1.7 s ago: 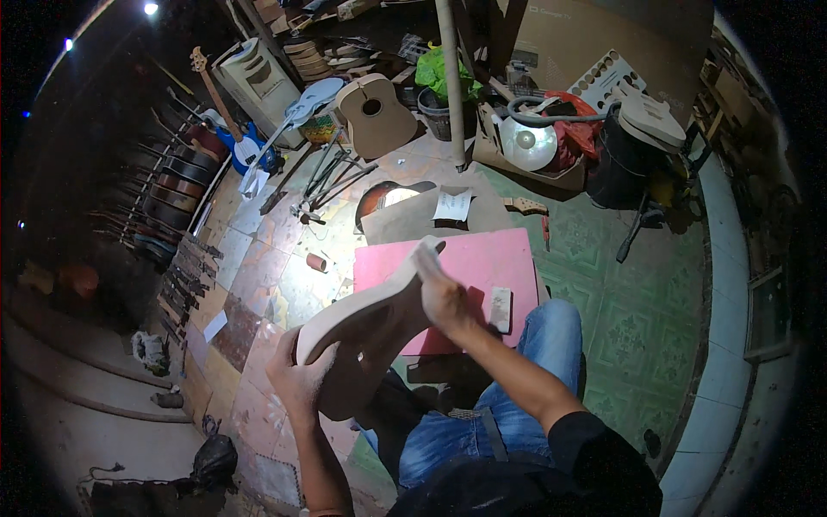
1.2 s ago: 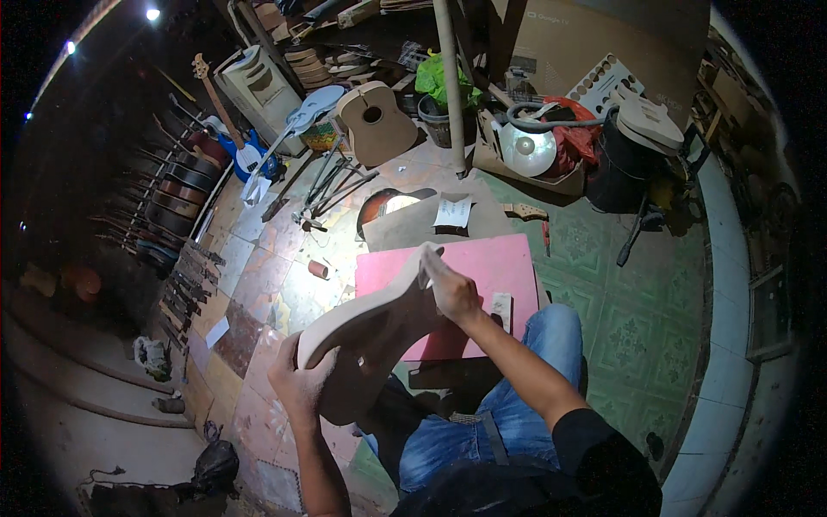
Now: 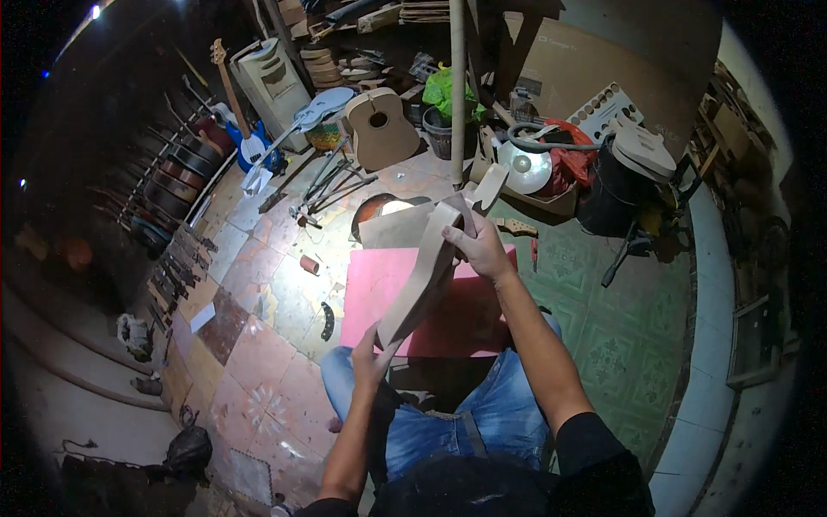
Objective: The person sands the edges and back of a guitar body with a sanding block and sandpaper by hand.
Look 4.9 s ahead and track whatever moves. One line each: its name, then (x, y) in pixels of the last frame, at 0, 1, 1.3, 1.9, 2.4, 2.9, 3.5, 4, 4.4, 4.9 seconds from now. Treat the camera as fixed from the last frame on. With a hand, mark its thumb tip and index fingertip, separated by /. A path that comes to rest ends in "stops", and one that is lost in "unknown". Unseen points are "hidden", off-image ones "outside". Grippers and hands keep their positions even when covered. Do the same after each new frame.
unfinished wooden electric guitar body: (433, 274) (424, 292) (424, 295) (422, 304) (416, 303) (416, 281) (409, 271) (405, 272) (410, 269) (406, 276)
reddish sandpaper strip: (461, 216) (426, 286) (400, 308) (398, 322) (414, 280) (421, 300) (401, 291) (415, 303) (426, 302) (416, 314)
white sanding block: (488, 319) (488, 319) (488, 319) hidden hidden (487, 301) (448, 291) (421, 314) (423, 314) (420, 325)
left hand: (394, 340)/(379, 319) (396, 285)/(393, 282) (380, 295)/(390, 297) (383, 312)/(375, 311) (380, 309)/(367, 282) (386, 298)/(386, 292) (365, 278)/(370, 276) (381, 284)/(380, 280) (391, 289)/(386, 282) (395, 290)/(384, 275)
right hand: (441, 225)/(438, 213) (436, 299)/(422, 281) (421, 328)/(403, 303) (413, 350)/(400, 318) (426, 302)/(415, 279) (474, 288)/(471, 284) (454, 298)/(434, 275) (416, 344)/(422, 267) (425, 323)/(425, 266) (427, 306)/(418, 277)

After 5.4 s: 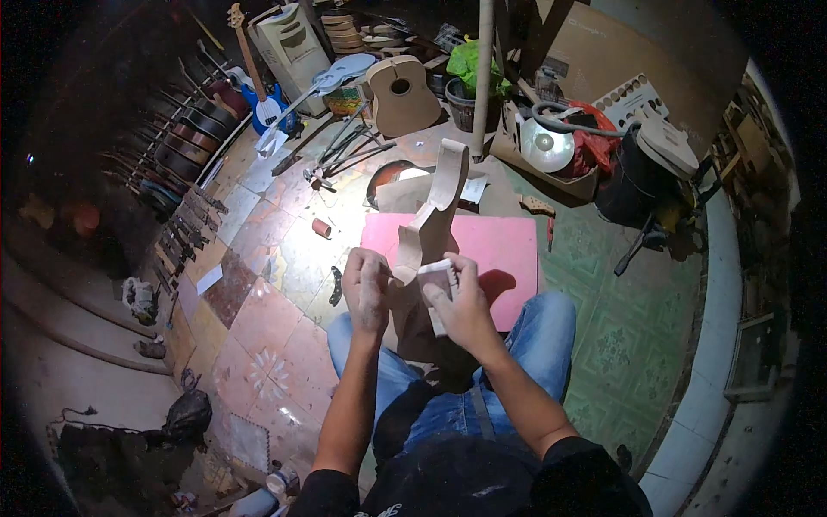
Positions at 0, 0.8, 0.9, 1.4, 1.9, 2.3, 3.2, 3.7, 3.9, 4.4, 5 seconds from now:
unfinished wooden electric guitar body: (419, 258) (429, 270) (434, 269) (441, 262) (445, 280) (455, 277) (438, 255) (436, 256) (435, 251) stops
reddish sandpaper strip: (433, 283) (419, 300) (429, 301) (450, 288) (451, 258) (474, 255) (443, 220) (441, 235) (445, 199) (437, 199) (438, 202)
white sanding block: (438, 296) (430, 316) (439, 314) (454, 305) (465, 262) (482, 253) (454, 220) (455, 233) (460, 199) (451, 199) (447, 201)
left hand: (377, 258)/(381, 264) (382, 287)/(392, 292) (384, 287)/(394, 293) (404, 270)/(413, 276) (431, 217)/(458, 233) (456, 189)/(481, 211) (412, 235)/(417, 250) (410, 216)/(415, 233) (411, 209)/(415, 227) (404, 205)/(410, 224) (414, 199)/(417, 217)
right hand: (432, 284)/(453, 253) (424, 319)/(439, 276) (429, 317)/(445, 276) (443, 304)/(464, 267) (462, 273)/(476, 247) (478, 261)/(483, 241) (462, 247)/(456, 223) (462, 238)/(449, 229) (462, 227)/(450, 220) (454, 218)/(447, 209) (460, 225)/(443, 217)

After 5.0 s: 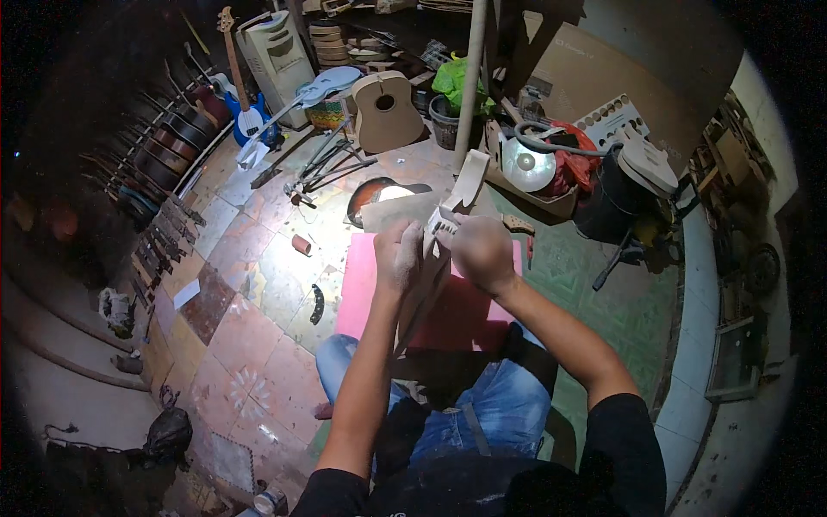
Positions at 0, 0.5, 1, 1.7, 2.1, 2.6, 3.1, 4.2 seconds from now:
unfinished wooden electric guitar body: (429, 274) (431, 277) (429, 280) (423, 292) (423, 296) (424, 294) (423, 291) (418, 296)
reddish sandpaper strip: (435, 227) (443, 225) (438, 250) (433, 279) (439, 282) (442, 280) (441, 273) (426, 284)
white sanding block: (445, 226) (456, 225) (453, 248) (445, 297) (448, 301) (450, 303) (445, 297) (436, 307)
left hand: (413, 224)/(413, 241) (412, 236)/(413, 253) (409, 239)/(412, 255) (386, 267)/(395, 270) (387, 264)/(398, 269) (387, 263)/(402, 269) (390, 260)/(403, 267) (376, 269)/(384, 278)
right hand: (456, 250)/(441, 243) (458, 252)/(444, 246) (454, 266)/(446, 253) (430, 291)/(442, 260) (437, 295)/(450, 269) (442, 292)/(453, 268) (439, 292)/(457, 273) (429, 294)/(437, 275)

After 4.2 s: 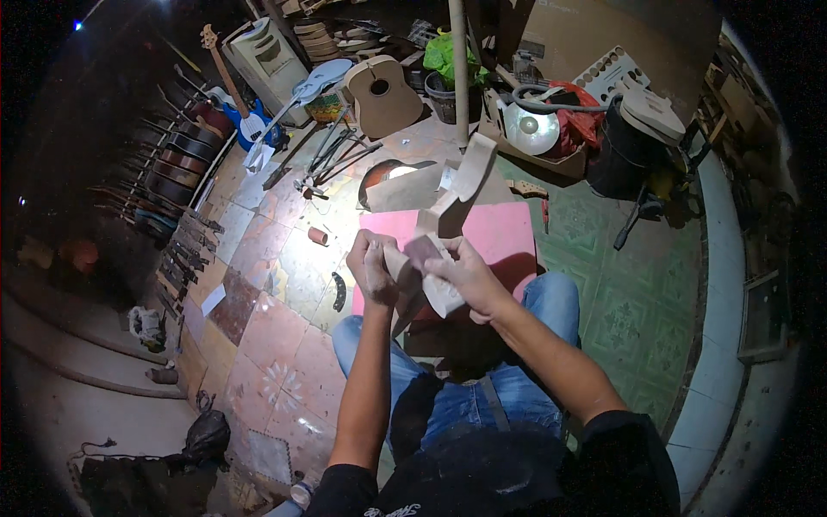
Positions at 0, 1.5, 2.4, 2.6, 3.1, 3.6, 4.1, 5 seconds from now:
unfinished wooden electric guitar body: (416, 265) (414, 232) (416, 243) (421, 243) (445, 236) (449, 240) (452, 214) (452, 232)
reddish sandpaper strip: (423, 252) (463, 297) (435, 267) (431, 245) (456, 253) (454, 193) (492, 172) (497, 186)
white sanding block: (435, 274) (468, 315) (443, 284) (440, 265) (467, 255) (466, 197) (498, 177) (506, 185)
left hand: (370, 243)/(382, 251) (390, 231)/(332, 218) (354, 229)/(375, 245) (378, 233)/(405, 243) (423, 188)/(452, 208) (427, 182)/(457, 193) (466, 179)/(480, 200) (485, 206)/(500, 217)
right hand: (426, 260)/(434, 242) (473, 302)/(465, 304) (437, 281)/(451, 257) (436, 261)/(453, 236) (451, 256)/(481, 241) (467, 221)/(474, 199) (494, 203)/(506, 180) (513, 206)/(515, 171)

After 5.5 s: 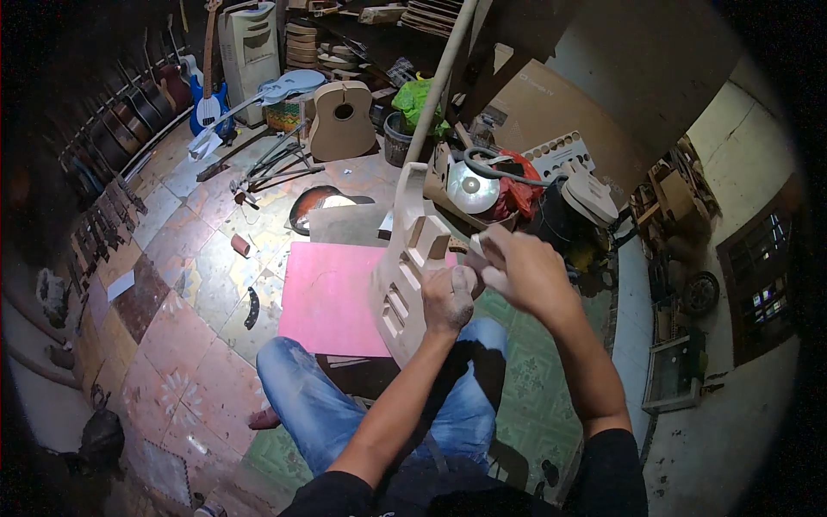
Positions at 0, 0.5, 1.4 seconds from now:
unfinished wooden electric guitar body: (408, 282) (407, 281) (415, 266)
reddish sandpaper strip: (476, 256) (469, 254) (455, 252)
white sanding block: (485, 252) (478, 249) (461, 257)
left hand: (461, 270)/(467, 282) (455, 269)/(462, 280) (430, 222)/(437, 242)
right hand: (492, 265)/(497, 242) (485, 270)/(493, 244) (451, 261)/(471, 249)

